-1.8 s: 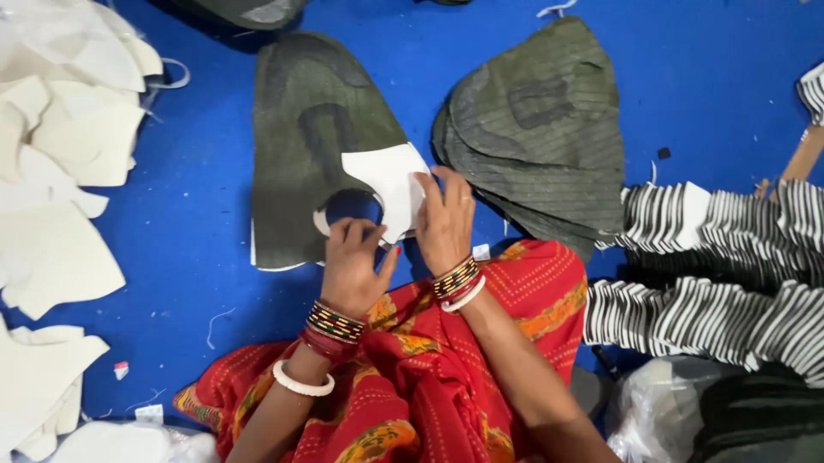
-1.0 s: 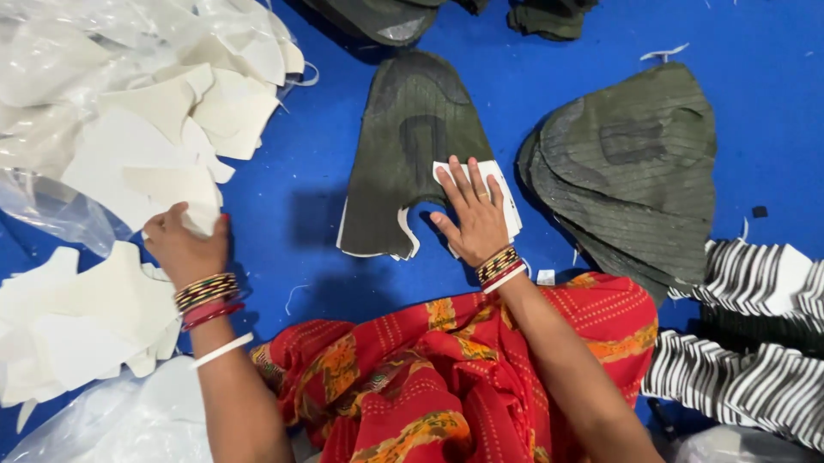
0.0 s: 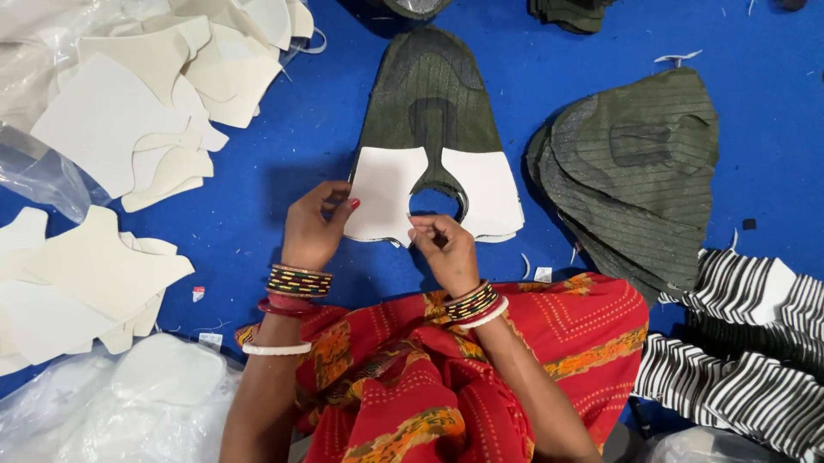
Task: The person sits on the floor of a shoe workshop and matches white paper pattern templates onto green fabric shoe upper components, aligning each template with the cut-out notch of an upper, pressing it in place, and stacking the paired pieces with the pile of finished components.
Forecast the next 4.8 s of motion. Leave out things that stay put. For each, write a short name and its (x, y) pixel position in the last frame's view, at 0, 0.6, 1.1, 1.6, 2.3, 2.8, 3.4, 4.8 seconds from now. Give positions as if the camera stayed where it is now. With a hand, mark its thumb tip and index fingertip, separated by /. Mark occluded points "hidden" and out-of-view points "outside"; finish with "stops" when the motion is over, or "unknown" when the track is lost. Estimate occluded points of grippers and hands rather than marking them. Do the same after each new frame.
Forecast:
green fabric shoe upper: (635, 148) (635, 148) (635, 148) (676, 173) (781, 118) (792, 138) outside (472, 174)
left hand: (355, 201)/(349, 188) (354, 199)/(342, 178) (419, 197)/(419, 156) (492, 195)/(473, 137) (576, 232)/(568, 199) (651, 241)/(622, 159) (550, 333)/(588, 271) (386, 205)/(389, 138)
right hand: (413, 233)/(413, 220) (409, 228)/(412, 216) (415, 250)/(407, 227) (588, 207)/(598, 177) outside unknown

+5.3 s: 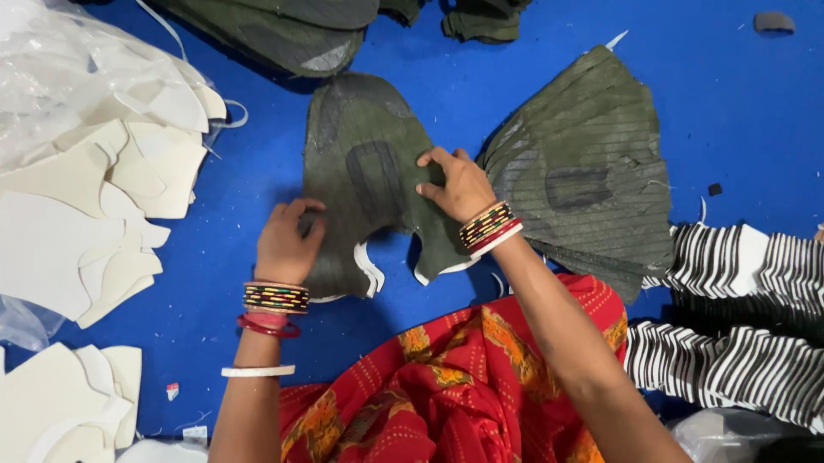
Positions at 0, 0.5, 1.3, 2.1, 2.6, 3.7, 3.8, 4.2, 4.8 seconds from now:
white paper template: (49, 251) (49, 251) (70, 257) (458, 210) (441, 223) (438, 215) (439, 215) (456, 212) (452, 209)
cream-white paper template: hidden hidden (68, 195) (68, 195) (68, 195) (68, 195) (68, 195) (68, 195) (69, 214)
left hand: (320, 222)/(317, 195) (290, 242)/(278, 200) (65, 291)/(22, 271) (437, 283)/(415, 236) (433, 274)/(415, 240) (433, 274)/(424, 261) (435, 274)/(425, 260) (392, 261)/(392, 244) (135, 241)/(42, 237)
right hand: (420, 189)/(423, 147) (438, 197)/(421, 159) (473, 217)/(467, 181) (492, 230)/(496, 220) (475, 237)/(478, 230) (472, 235)/(479, 217) (473, 237)/(480, 217) (403, 233)/(402, 184) (402, 226)/(404, 177)

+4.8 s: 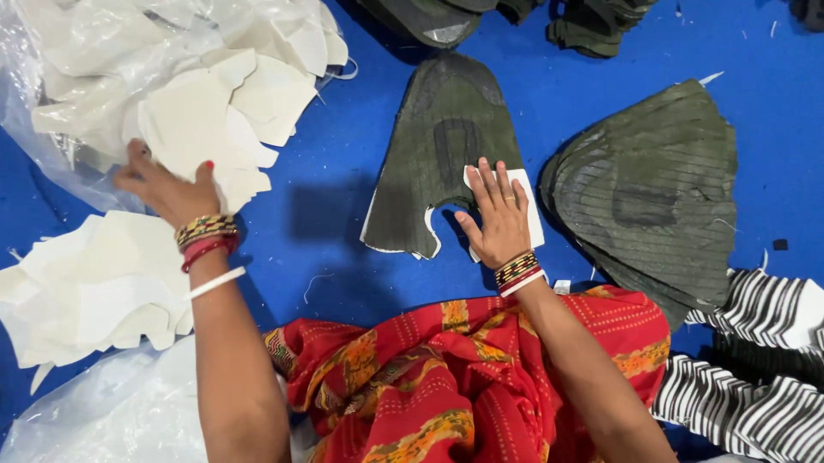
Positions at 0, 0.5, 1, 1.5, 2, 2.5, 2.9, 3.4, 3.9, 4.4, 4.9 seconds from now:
white paper template: hidden (168, 127) (168, 127) (168, 127) (180, 138) (182, 132) (195, 140) (218, 107) (412, 192) stops
cream-white paper template: (187, 122) (208, 159) (244, 157) (245, 193) stops
white paper template: hidden (242, 222) (254, 223) (266, 224) (308, 243) stops
left hand: (209, 170)/(137, 144) (192, 213)/(175, 203) (238, 184)/(215, 176) (230, 202)/(212, 198) (141, 197)/(108, 185) (187, 208)/(188, 194) (164, 155)/(157, 141) (205, 175)/(189, 162) (374, 212)/(368, 204) stops
right hand: (457, 213)/(471, 168) (458, 207)/(470, 164) (458, 206)/(470, 164) (458, 205)/(470, 164) (458, 204)/(469, 162) (459, 205)/(469, 164) (457, 208)/(472, 160) (464, 208)/(473, 173) (438, 238)/(439, 230) stops

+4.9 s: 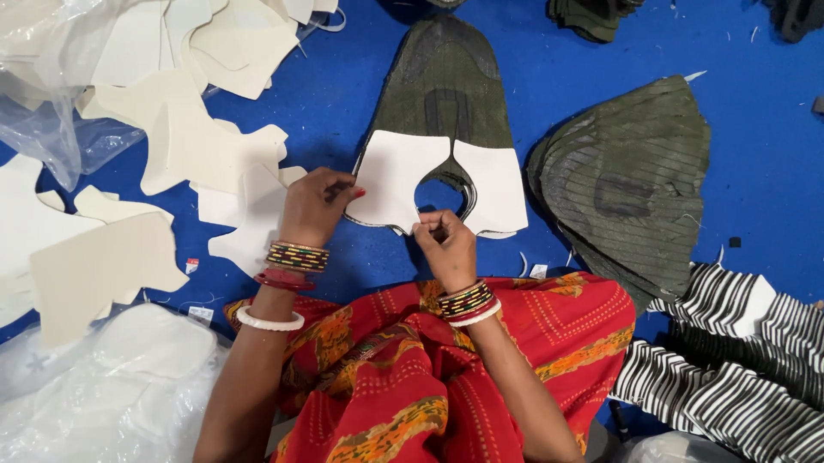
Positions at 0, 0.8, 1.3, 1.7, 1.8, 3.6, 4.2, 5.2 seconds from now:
green fabric shoe upper: (627, 171) (627, 171) (627, 171) (630, 177) (630, 174) outside (545, 288) (472, 230)
left hand: (358, 189)/(351, 182) (407, 188)/(411, 158) (440, 219)/(432, 161) (504, 239)/(514, 202) (542, 247)/(561, 210) (699, 288)/(718, 157) (562, 292)/(621, 179) (405, 232)/(402, 165)
right hand: (417, 225)/(421, 221) (413, 235)/(406, 221) (512, 234)/(518, 227) (570, 211)/(575, 209) (585, 207)/(586, 208) outside (610, 179)/(603, 156) (514, 226)/(523, 178)

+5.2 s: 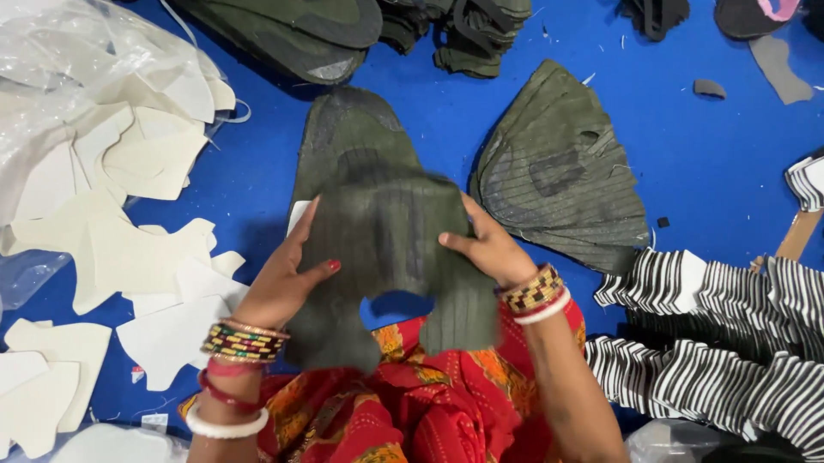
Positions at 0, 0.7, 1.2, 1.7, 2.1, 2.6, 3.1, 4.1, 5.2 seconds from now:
green fabric shoe upper: (393, 257) (366, 174) stops
cream-white paper template: (133, 253) (133, 253) (133, 253) (161, 243) (155, 217) (465, 211) (428, 225) (422, 222) (437, 222)
left hand: (338, 272)/(324, 210) (329, 207)/(308, 149) (305, 214)/(309, 188) (182, 264)/(124, 255) (174, 242)/(144, 245) (423, 281)/(407, 258) (420, 276)/(406, 247) (424, 284)/(411, 262) (150, 292)/(106, 282)
right hand: (443, 242)/(443, 196) (407, 178)/(413, 125) (413, 196)/(413, 168) (451, 261)/(463, 225) (378, 298)/(385, 262) (498, 234)/(496, 225) (462, 235)/(463, 227) (454, 233)/(460, 210) (384, 231)/(387, 189)

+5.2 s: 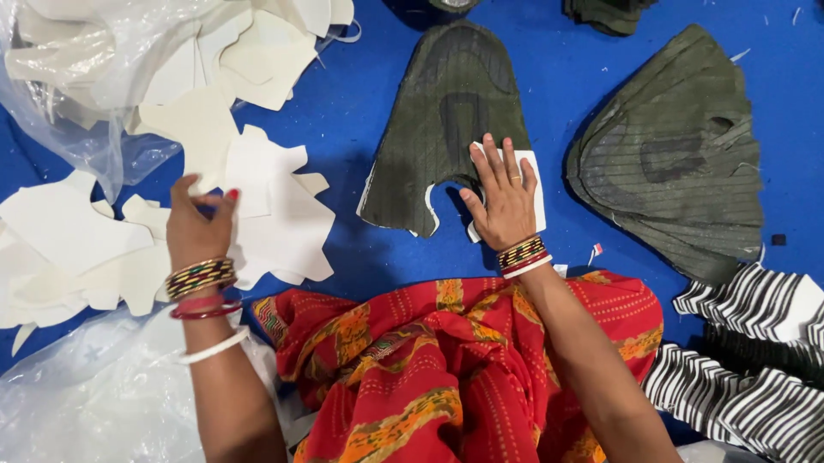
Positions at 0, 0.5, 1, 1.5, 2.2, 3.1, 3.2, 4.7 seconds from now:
white paper template: (257, 244) (247, 249) (432, 171) (418, 174) (415, 176) (428, 178) (433, 177) (401, 180)
green fabric shoe upper: (669, 144) (669, 144) (669, 144) (669, 144) (669, 144) (669, 144) (694, 163) (638, 170)
left hand: (235, 198)/(199, 180) (233, 243)/(222, 228) (400, 188)/(392, 176) (384, 186)/(377, 171) (381, 184)/(373, 173) (411, 199)/(384, 174) (412, 196)/(381, 176) (626, 227)/(679, 178)
right hand: (462, 187)/(475, 144) (471, 188)/(483, 144) (450, 216)/(446, 207) (439, 217)/(440, 208) (434, 215)/(437, 205) (587, 208)/(602, 194) (602, 206)/(625, 188) (700, 174)/(682, 185)

